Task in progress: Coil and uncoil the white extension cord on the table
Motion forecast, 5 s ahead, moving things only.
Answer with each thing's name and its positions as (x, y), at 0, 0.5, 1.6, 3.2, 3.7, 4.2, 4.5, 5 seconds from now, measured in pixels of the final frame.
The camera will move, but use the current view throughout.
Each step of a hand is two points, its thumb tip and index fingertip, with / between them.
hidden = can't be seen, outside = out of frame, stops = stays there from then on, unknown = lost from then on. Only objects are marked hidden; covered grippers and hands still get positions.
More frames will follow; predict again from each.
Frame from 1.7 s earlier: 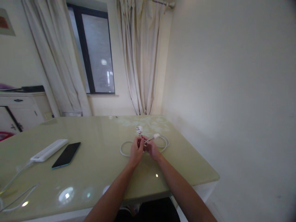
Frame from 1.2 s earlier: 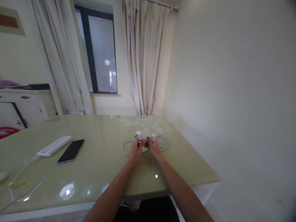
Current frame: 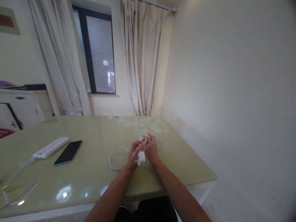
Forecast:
white extension cord with plug and small socket block: (140, 150) (139, 149) (134, 150) (136, 137) (135, 143) (144, 125) (143, 125) (141, 133)
left hand: (143, 151)/(145, 145) (135, 144)/(138, 144) (130, 137)/(131, 143) (74, 119)/(74, 121) (90, 91)/(93, 94) unknown
right hand: (145, 143)/(142, 137) (143, 142)/(140, 142) (137, 151)/(135, 144) (205, 119)/(205, 128) (179, 96)/(179, 103) (151, 118)/(151, 126) (137, 138)/(142, 142) (136, 145)/(138, 147)

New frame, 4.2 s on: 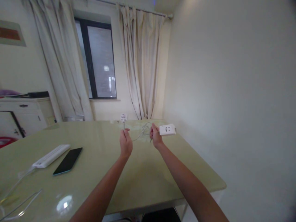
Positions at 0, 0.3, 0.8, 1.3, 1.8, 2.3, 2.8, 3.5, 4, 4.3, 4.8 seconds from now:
white extension cord with plug and small socket block: (145, 129) (144, 130) (143, 138) (142, 139) (138, 138) (140, 138) (140, 138) (140, 137) (138, 137) stops
right hand: (152, 122)/(153, 130) (138, 143)/(144, 146) (138, 150)/(140, 152) unknown

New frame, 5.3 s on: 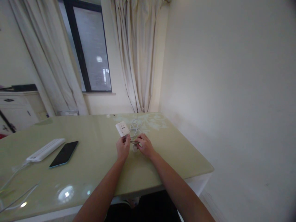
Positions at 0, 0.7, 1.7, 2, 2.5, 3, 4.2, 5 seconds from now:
white extension cord with plug and small socket block: (133, 131) (133, 132) (133, 131) (132, 131) (132, 131) (133, 131) (135, 147) (148, 142)
left hand: (129, 135)/(130, 138) (127, 133)/(129, 137) (124, 133)/(126, 136) (130, 134)/(129, 136) (130, 134)/(127, 136) (131, 135)/(134, 138) (108, 137)/(109, 137) (102, 121)/(105, 125)
right hand: (136, 143)/(134, 142) (137, 141)/(139, 142) (135, 140)/(135, 139) (136, 139)/(138, 138) (133, 142)/(135, 138) (136, 141)/(136, 142) (147, 156)/(149, 158) (170, 136)/(173, 136)

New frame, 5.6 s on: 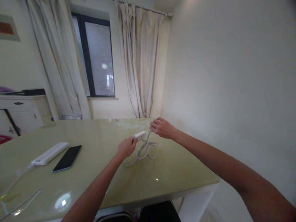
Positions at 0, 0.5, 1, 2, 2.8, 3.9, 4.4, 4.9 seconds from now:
white extension cord with plug and small socket block: (145, 148) (141, 146) (139, 145) (137, 146) (138, 142) (135, 148) (134, 150) (133, 152)
left hand: (136, 139)/(133, 145) (129, 140)/(130, 146) (126, 142)/(126, 138) (137, 146)/(134, 143) (129, 140)/(127, 137) (125, 138)/(125, 134) (127, 142)/(125, 138) (129, 146)/(129, 143)
right hand: (152, 130)/(153, 130) (150, 125)/(151, 123) (145, 127)/(147, 126) (142, 145)/(143, 144) (144, 144)/(143, 142) (140, 150)/(139, 146) (137, 152)/(135, 150) (139, 152)/(138, 149)

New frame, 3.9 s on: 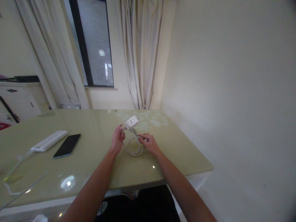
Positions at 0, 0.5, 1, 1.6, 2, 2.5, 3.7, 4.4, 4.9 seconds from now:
white extension cord with plug and small socket block: (133, 137) (133, 139) (132, 141) (135, 136) (138, 132) (137, 139) (135, 134) (106, 128) (106, 130)
left hand: (124, 127)/(124, 124) (126, 131)/(123, 127) (128, 135)/(128, 132) (127, 132)/(126, 130) (120, 129)/(118, 129) (122, 134)/(126, 130) (125, 133)/(121, 132) (106, 135)/(93, 134) (104, 133)/(90, 131)
right hand: (138, 139)/(137, 135) (135, 141)/(134, 138) (137, 141)/(136, 138) (143, 136)/(141, 134) (154, 131)/(152, 129) (145, 134)/(147, 128) (148, 130)/(151, 127) (141, 136)/(142, 129) (133, 137)/(133, 134)

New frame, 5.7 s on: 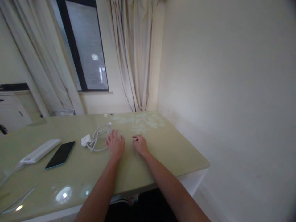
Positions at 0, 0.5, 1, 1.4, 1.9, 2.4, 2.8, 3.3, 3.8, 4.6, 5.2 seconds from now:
white extension cord with plug and small socket block: (98, 138) (100, 138) (135, 135) (131, 135) (131, 135) (131, 135) (130, 136) (130, 137) (132, 137) (129, 135) (129, 132)
left hand: (122, 136)/(119, 130) (120, 137)/(116, 135) (140, 143)/(140, 141) (134, 141)/(135, 137) (133, 139)/(133, 133) (133, 140)/(132, 133) (132, 139)/(130, 133) (133, 140)/(129, 134) (124, 136)/(124, 134) (128, 137)/(129, 138) (112, 132)/(118, 135)
right hand: (133, 140)/(132, 137) (137, 135)/(137, 132) (147, 128)/(147, 129) (145, 130)/(146, 129) (142, 129)/(144, 125) (140, 130)/(140, 128) (136, 133)/(138, 131) (134, 135)/(136, 132) (142, 132)/(142, 129) (125, 152)/(125, 136) (153, 129)/(149, 126)

